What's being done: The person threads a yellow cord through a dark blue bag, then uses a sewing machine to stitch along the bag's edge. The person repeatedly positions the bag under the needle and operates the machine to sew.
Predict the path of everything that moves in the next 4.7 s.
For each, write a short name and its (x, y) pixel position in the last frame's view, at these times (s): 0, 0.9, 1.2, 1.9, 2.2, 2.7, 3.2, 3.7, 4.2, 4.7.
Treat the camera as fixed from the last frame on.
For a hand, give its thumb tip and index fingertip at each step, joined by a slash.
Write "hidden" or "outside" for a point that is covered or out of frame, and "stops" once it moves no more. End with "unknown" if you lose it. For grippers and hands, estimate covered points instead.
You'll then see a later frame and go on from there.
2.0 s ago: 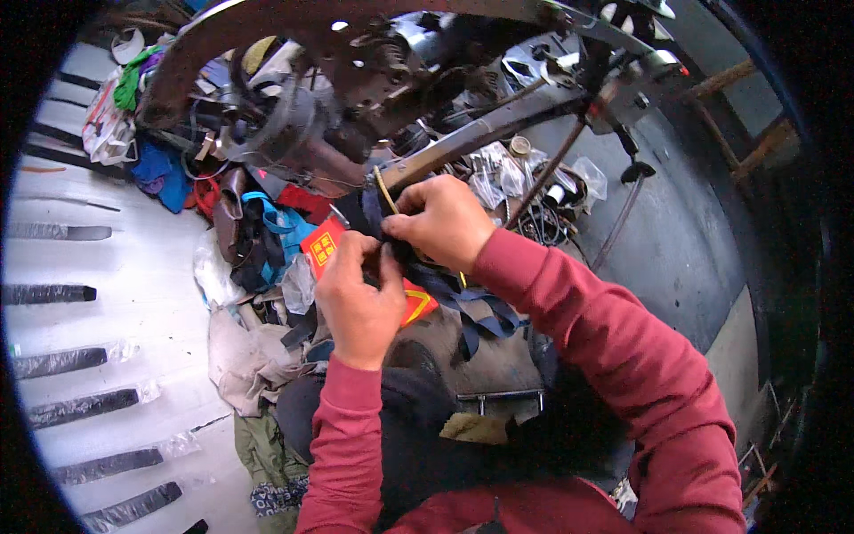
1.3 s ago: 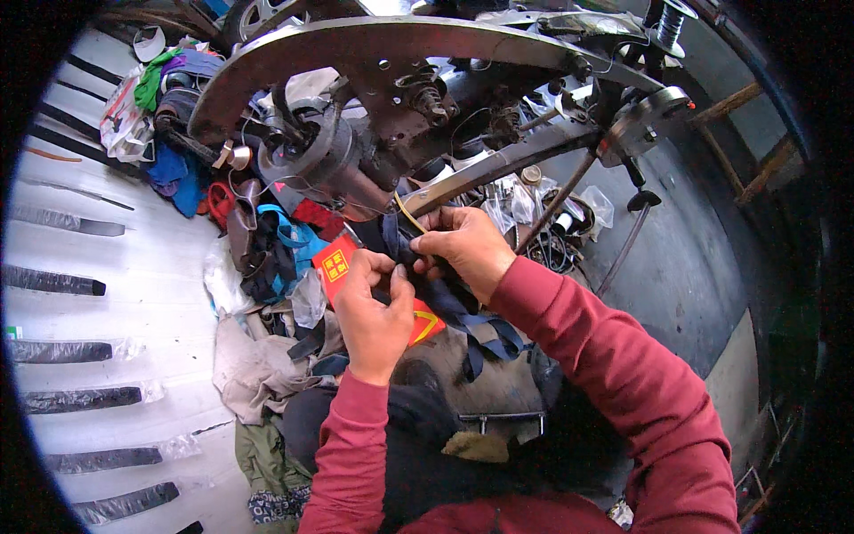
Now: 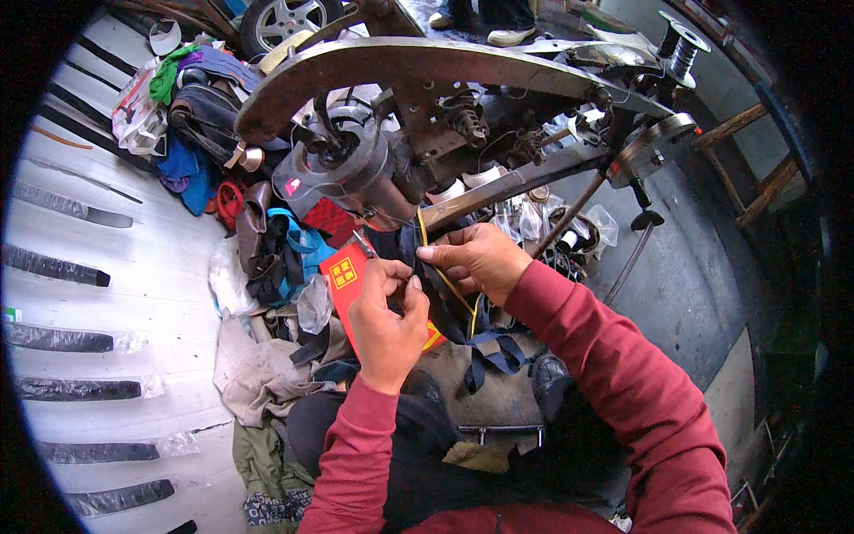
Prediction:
dark blue bag with yellow trim: (435, 280) (423, 269) (417, 261) (407, 261) (410, 260) (399, 252) stops
left hand: (414, 279)/(405, 274) (419, 284)/(412, 279) (428, 287)/(422, 283) (449, 294)/(487, 277) (432, 287)/(463, 258) (401, 255)/(434, 245) (407, 257)/(430, 247) (412, 257)/(429, 249) (420, 258)/(432, 248) (413, 261)/(424, 246)
right hand: (418, 249)/(426, 257) (427, 266)/(432, 262) (431, 270)/(431, 262) (421, 260)/(428, 265) (429, 261)/(435, 263) (426, 264)/(430, 262) (428, 263)/(432, 261) (430, 265)/(438, 248) (439, 267)/(444, 238) (446, 201)/(454, 192)

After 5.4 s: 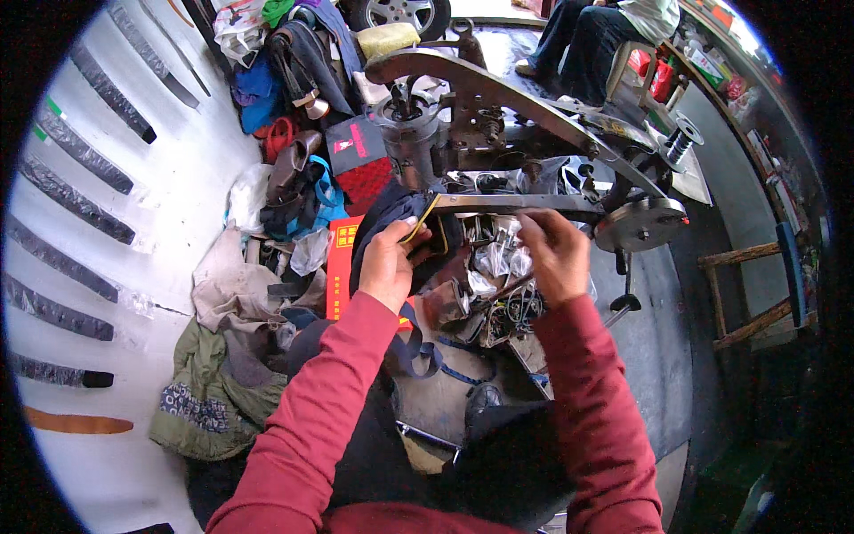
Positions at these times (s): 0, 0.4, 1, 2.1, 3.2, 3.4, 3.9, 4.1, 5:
sewing machine metal crank wheel: (640, 224) (651, 232) (654, 237) (652, 234) (651, 234) (654, 237) (658, 242) (650, 235) (650, 236)
left hand: (408, 222)/(415, 223) (417, 235)/(426, 236) (418, 235)/(431, 232) (420, 230)/(435, 232) (417, 227)/(430, 229) stops
right hand: (529, 228)/(527, 223) (622, 264)/(639, 255) (680, 240)/(677, 241) (578, 278)/(575, 283) (618, 263)/(627, 258) (609, 268)/(613, 272) (638, 266)/(637, 265) (657, 252)/(654, 252) (663, 248)/(660, 249)

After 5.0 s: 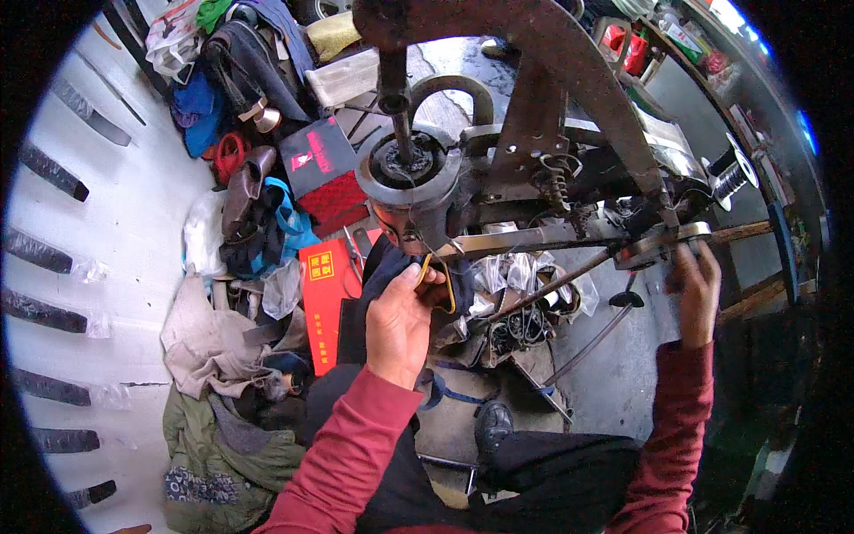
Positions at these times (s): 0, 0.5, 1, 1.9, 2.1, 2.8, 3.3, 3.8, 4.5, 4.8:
dark blue bag with yellow trim: (403, 272) (404, 273) (404, 274) (403, 271) (399, 274) (405, 275) (416, 283) (427, 288) stops
left hand: (407, 268)/(425, 267) (408, 267)/(425, 265) (408, 268)/(425, 267) (409, 262)/(426, 264) (412, 260)/(429, 261) (412, 275)/(429, 266) (408, 325)/(410, 322) (401, 308)/(389, 301) (394, 307)/(389, 305) (398, 311)/(394, 306)
right hand: (677, 258)/(672, 258) (689, 252)/(685, 250) (689, 249)/(686, 243) (689, 252)/(686, 245) (671, 267)/(670, 258) (438, 296)/(439, 267) (410, 290)/(409, 276) (413, 298)/(405, 291) (419, 301)/(419, 304) (415, 301)/(412, 297)

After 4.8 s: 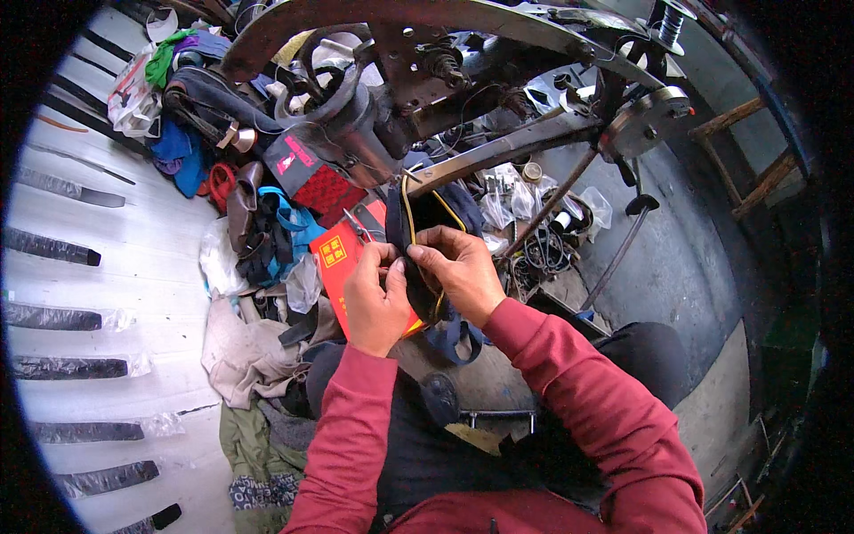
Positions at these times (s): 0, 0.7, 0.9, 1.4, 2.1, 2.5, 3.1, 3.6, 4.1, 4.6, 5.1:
dark blue bag with yellow trim: (423, 235) (422, 234) (422, 234) (417, 231) (414, 240) (398, 230) (397, 224) (403, 220) (384, 222) stops
left hand: (399, 261)/(395, 258) (402, 262)/(396, 261) (409, 265)/(400, 262) (410, 266)/(402, 265) (418, 307)/(448, 286) (398, 259)/(433, 235) (377, 257)/(413, 235) (357, 252)/(387, 232) (362, 252)/(378, 232) (366, 255)/(383, 231) (374, 256)/(388, 235)
right hand: (413, 247)/(411, 246) (418, 248)/(424, 244) (420, 258)/(426, 246) (414, 250)/(417, 249) (404, 258)/(411, 264) (414, 261)/(417, 261) (407, 256)/(405, 229) (389, 252)/(385, 222) (395, 206)/(382, 221) (399, 209)/(393, 219) (397, 224)/(398, 217)

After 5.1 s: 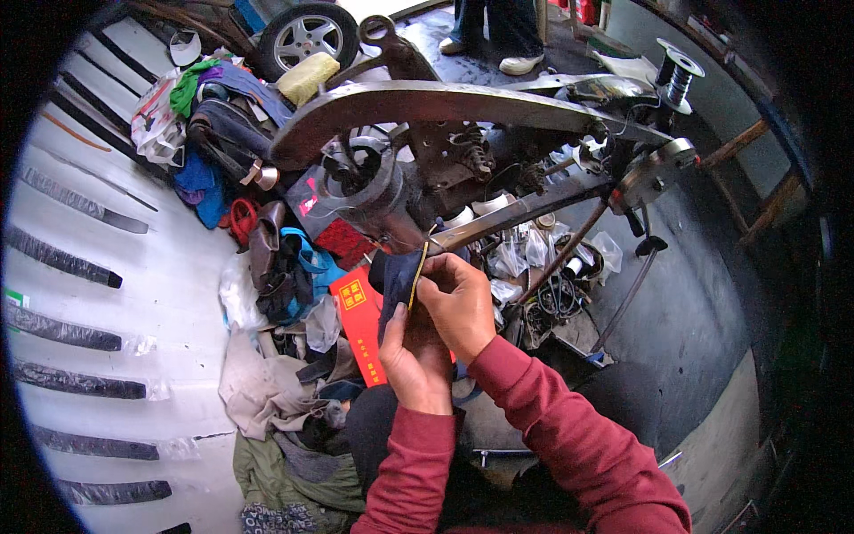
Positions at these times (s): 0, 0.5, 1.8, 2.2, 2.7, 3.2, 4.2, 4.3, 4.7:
left hand: (397, 308)/(410, 288) (405, 309)/(424, 296) (415, 304)/(431, 292) (414, 304)/(431, 296) (413, 302)/(426, 283) (415, 303)/(422, 284) (414, 303)/(415, 285) (414, 304)/(415, 286) (412, 307)/(412, 293)
right hand: (419, 278)/(420, 271) (420, 288)/(421, 289) (431, 299)/(431, 290) (430, 297)/(430, 289) (433, 270)/(433, 280) (455, 270)/(450, 277) (458, 242)/(461, 233) (482, 243)/(481, 232) (632, 226)/(639, 221)

